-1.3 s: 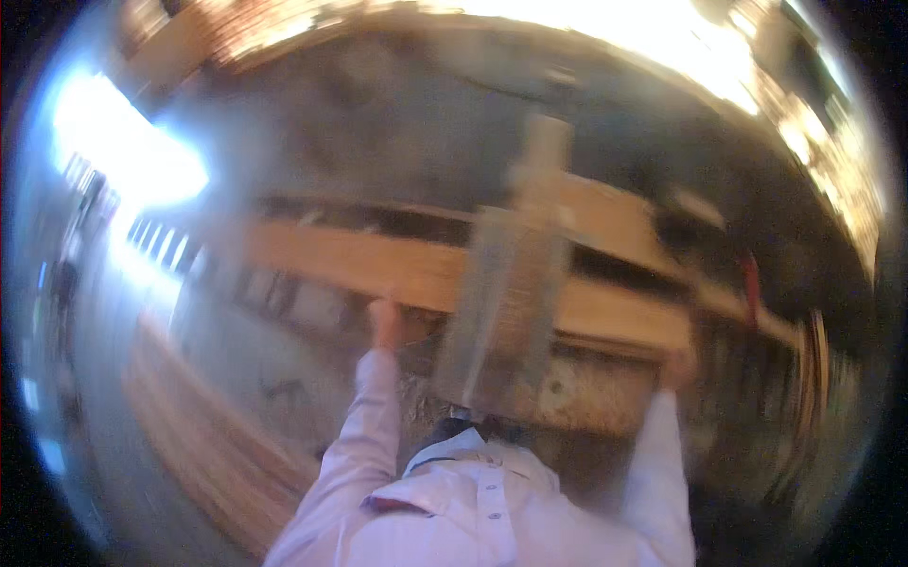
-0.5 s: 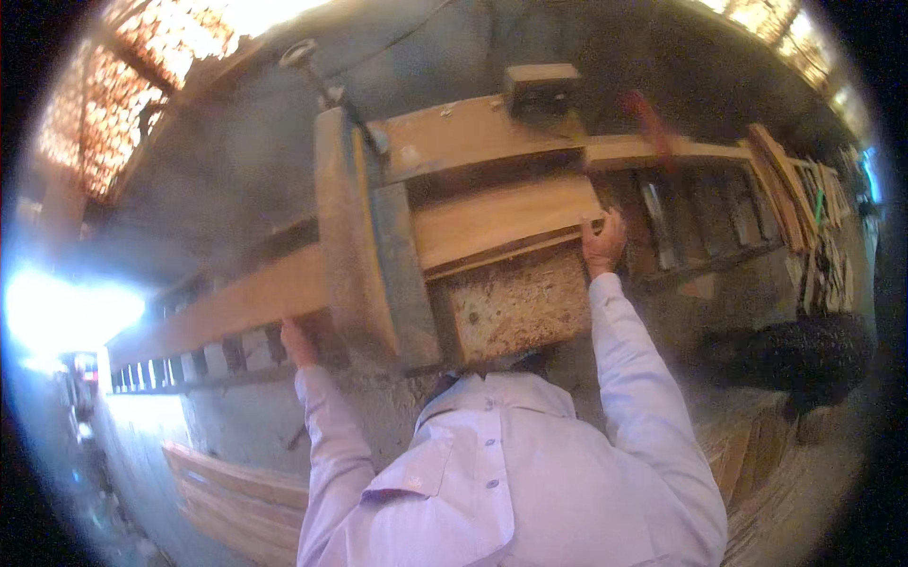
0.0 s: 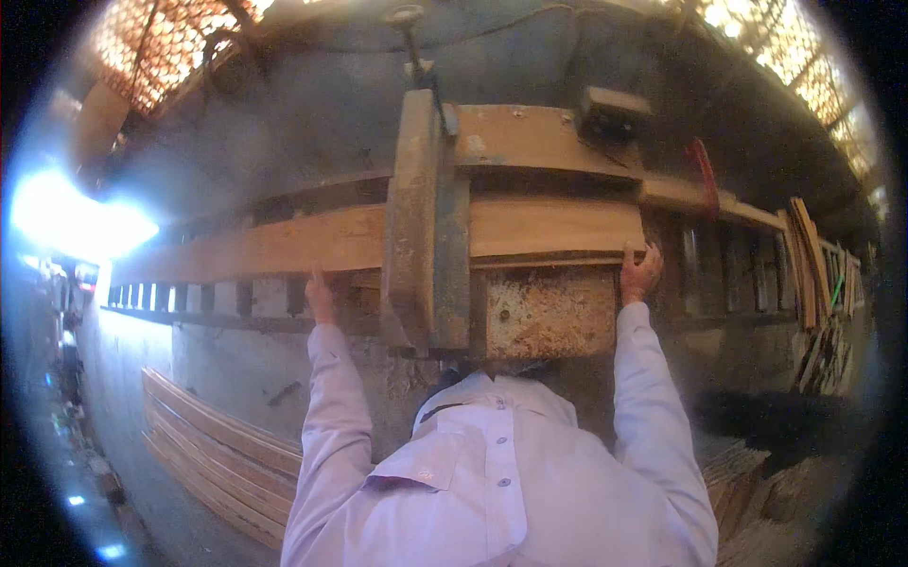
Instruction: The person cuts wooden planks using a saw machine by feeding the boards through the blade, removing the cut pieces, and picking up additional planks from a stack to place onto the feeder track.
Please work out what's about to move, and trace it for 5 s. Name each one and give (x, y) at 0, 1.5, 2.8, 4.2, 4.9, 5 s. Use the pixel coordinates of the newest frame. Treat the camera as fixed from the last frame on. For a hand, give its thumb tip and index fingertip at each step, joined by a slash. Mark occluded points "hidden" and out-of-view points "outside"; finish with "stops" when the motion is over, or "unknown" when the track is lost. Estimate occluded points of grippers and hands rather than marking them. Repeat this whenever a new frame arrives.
stacked long wooden planks: (348, 238) (342, 244) (261, 255) (298, 249) stops
left hand: (321, 275)/(315, 265) (320, 278)/(315, 267) (309, 274)/(304, 265) (338, 272)/(336, 263) (336, 265)/(343, 261) (335, 265)/(344, 263)
right hand: (629, 243)/(647, 244) (543, 267)/(545, 269) (625, 295)/(649, 284) (624, 267)/(643, 263) (627, 257)/(640, 254) (630, 258)/(642, 255)

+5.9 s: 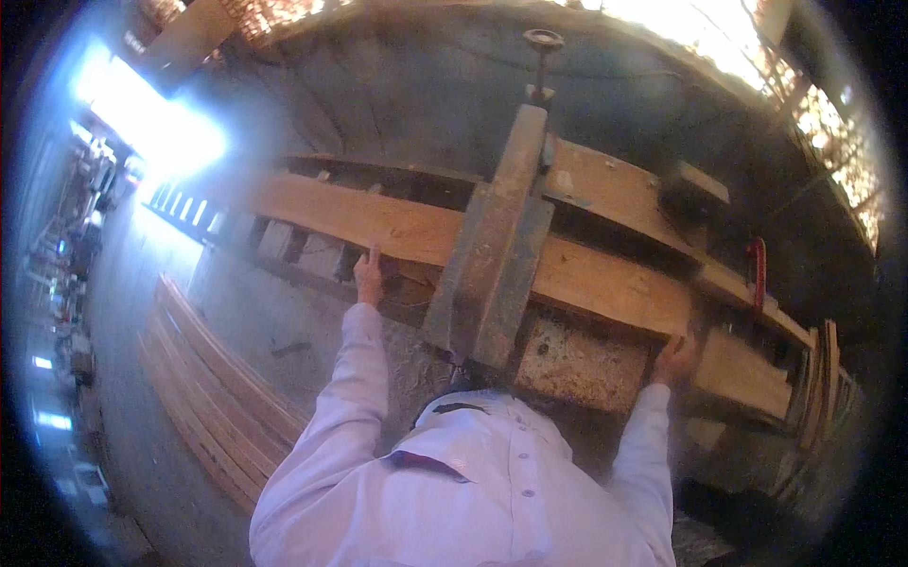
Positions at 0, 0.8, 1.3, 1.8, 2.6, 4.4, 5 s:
stacked long wooden planks: (411, 230) (412, 231) (420, 231) (412, 228) (332, 216) (310, 210) (395, 209)
left hand: (378, 247)/(380, 252) (385, 250)/(384, 262) (385, 250)/(380, 249) (373, 245)/(379, 242) (371, 259)/(364, 246) (369, 256)/(367, 245) (408, 267)/(409, 248)
right hand: (677, 331)/(684, 333) (684, 332)/(692, 333) (649, 348)/(654, 346) (595, 310)/(593, 304) (704, 356)/(710, 352) (640, 351)/(661, 337) (656, 348)/(677, 341)

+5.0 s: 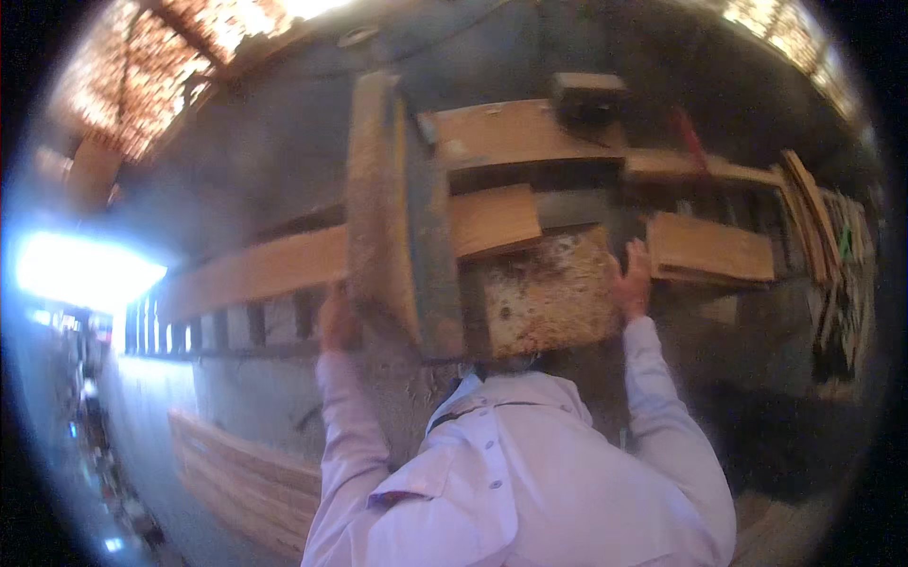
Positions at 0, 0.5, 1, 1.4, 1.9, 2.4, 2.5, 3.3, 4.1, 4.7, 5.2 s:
stacked long wooden planks: (315, 258) (299, 263) (317, 255) (334, 251) (339, 251) (354, 246) (351, 248) (364, 244) (337, 253) (340, 249) (291, 260)
left hand: (351, 302)/(345, 285) (333, 292)/(324, 280) (330, 288)/(334, 280) (339, 285)/(339, 278) (351, 292)/(349, 285) (348, 279)/(352, 280) (350, 281)/(353, 284) (354, 286)/(347, 277) (333, 285)/(332, 282) (345, 284)/(340, 278) (345, 283)/(336, 287)
right hand: (616, 260)/(633, 243) (609, 255)/(630, 238) (611, 230)/(630, 221) (611, 219)/(631, 212) (620, 219)/(642, 215) (626, 215)/(643, 208) (624, 213)/(641, 210) (621, 217)/(643, 214) (606, 234)/(605, 232) (545, 254)/(542, 253) (696, 280)/(701, 270)

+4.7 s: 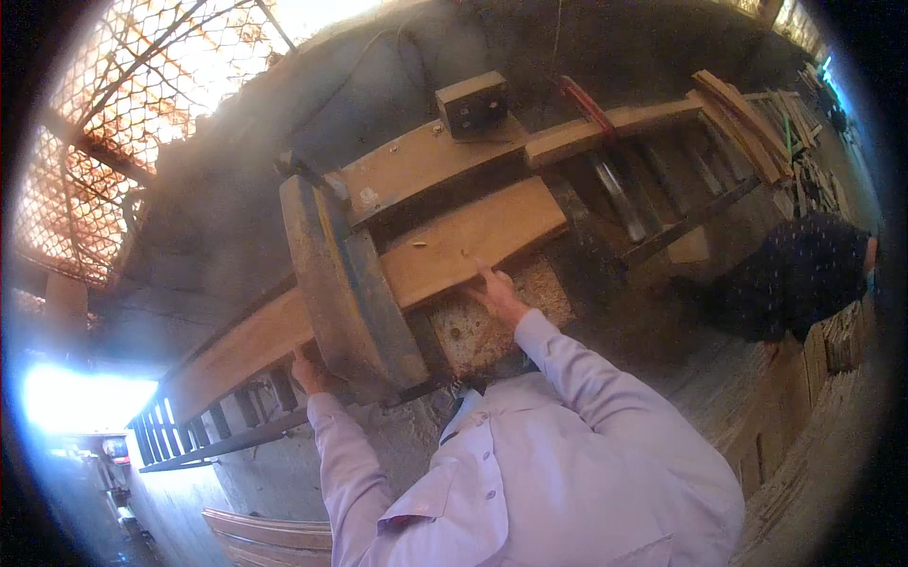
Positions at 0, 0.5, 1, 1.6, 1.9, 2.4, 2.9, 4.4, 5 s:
stacked long wooden planks: (291, 320) (256, 343) (248, 353) (275, 335) (270, 335) (383, 268) (381, 265) (305, 312) (308, 305)
short cut wooden boards: hidden (613, 214) (653, 196) stops
left hand: (309, 350)/(304, 346) (309, 350)/(303, 355) (278, 365)/(272, 361) (298, 372)/(289, 364) (293, 359)/(297, 351) (307, 358)/(304, 347) (302, 350)/(308, 342) (278, 357)/(294, 357) (284, 348)/(298, 352)
right hand: (478, 264)/(477, 263) (642, 232)/(644, 220) (565, 252)/(577, 235) (566, 254)/(580, 235) (564, 252)/(579, 234) (537, 218)/(555, 205) (537, 204)/(549, 195) (535, 203)/(548, 195) (539, 200)/(555, 191)

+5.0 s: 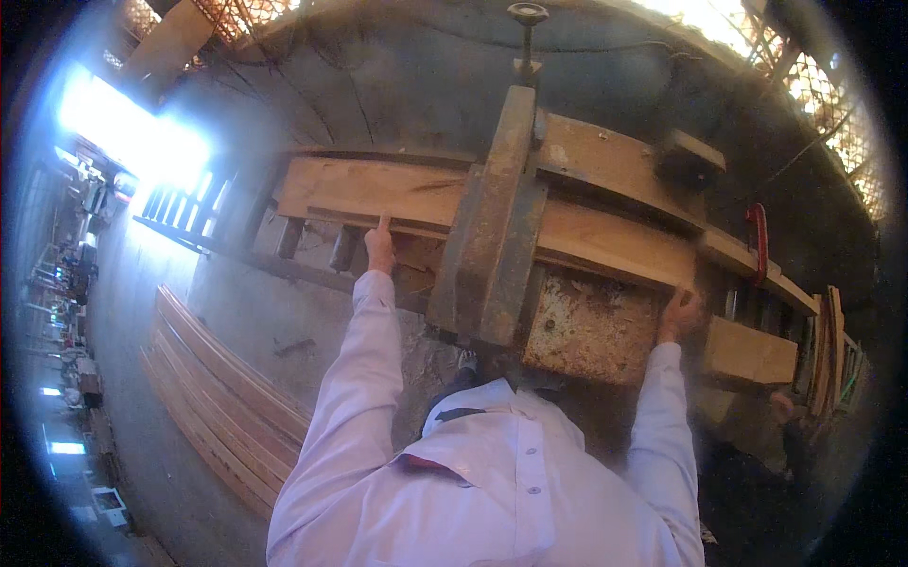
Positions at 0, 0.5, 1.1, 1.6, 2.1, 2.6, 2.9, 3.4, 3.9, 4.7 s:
stacked long wooden planks: (447, 198) (462, 199) (535, 221) (534, 228) (373, 200) (418, 213) (421, 209) (550, 234) (541, 229) (585, 245)
short cut wooden boards: hidden hidden hidden hidden (715, 335) (751, 356) stops
left hand: (388, 212)/(393, 226) (405, 213)/(404, 230) (388, 224)/(387, 223) (385, 243)/(387, 225) (388, 220)/(390, 231) (423, 265)/(411, 247) (380, 238)/(371, 219) (421, 264)/(417, 260) (401, 236)/(402, 231) (397, 310)/(390, 305)
right hand: (681, 283)/(693, 287) (689, 293)/(697, 292) (596, 255)/(595, 254) (599, 293)/(596, 294) (724, 360)/(727, 356) (649, 313)/(659, 307) (658, 323)/(672, 317) (659, 328)/(674, 322) (661, 321)/(676, 318) (679, 294)/(694, 299)

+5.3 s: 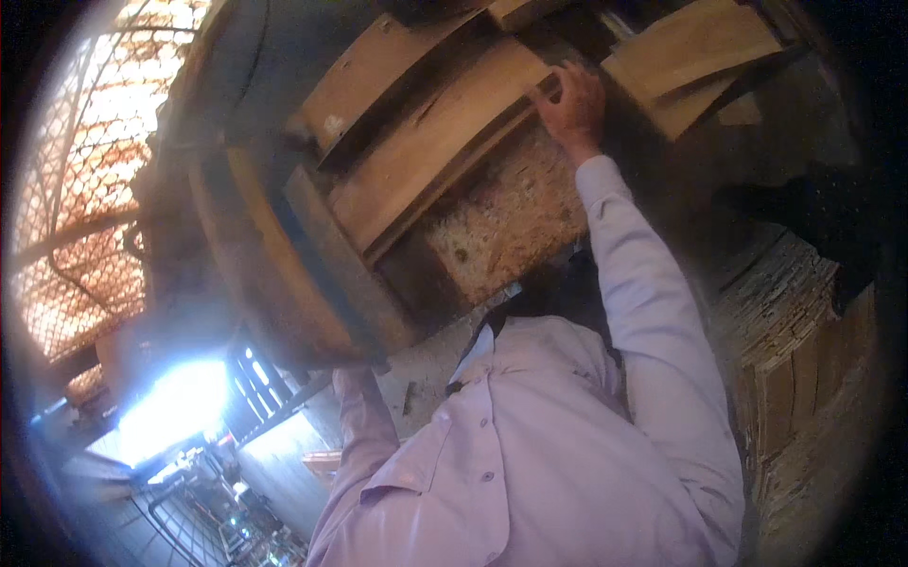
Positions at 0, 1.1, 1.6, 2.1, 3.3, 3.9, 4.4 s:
stacked long wooden planks: (418, 153) (410, 160) (437, 145) (427, 151) (432, 149) (407, 169) (461, 118)
left hand: (370, 315)/(368, 313) (354, 309)/(359, 298) (330, 349)/(330, 340) (476, 373)/(479, 371) (361, 350)/(371, 343) (357, 288)/(358, 280) (361, 281)/(356, 273)
right hand: (531, 87)/(559, 67) (538, 85)/(562, 65) (547, 79)/(570, 62) (542, 80)/(566, 61) (548, 76)/(572, 60) (542, 76)/(567, 60) (548, 72)/(572, 55)

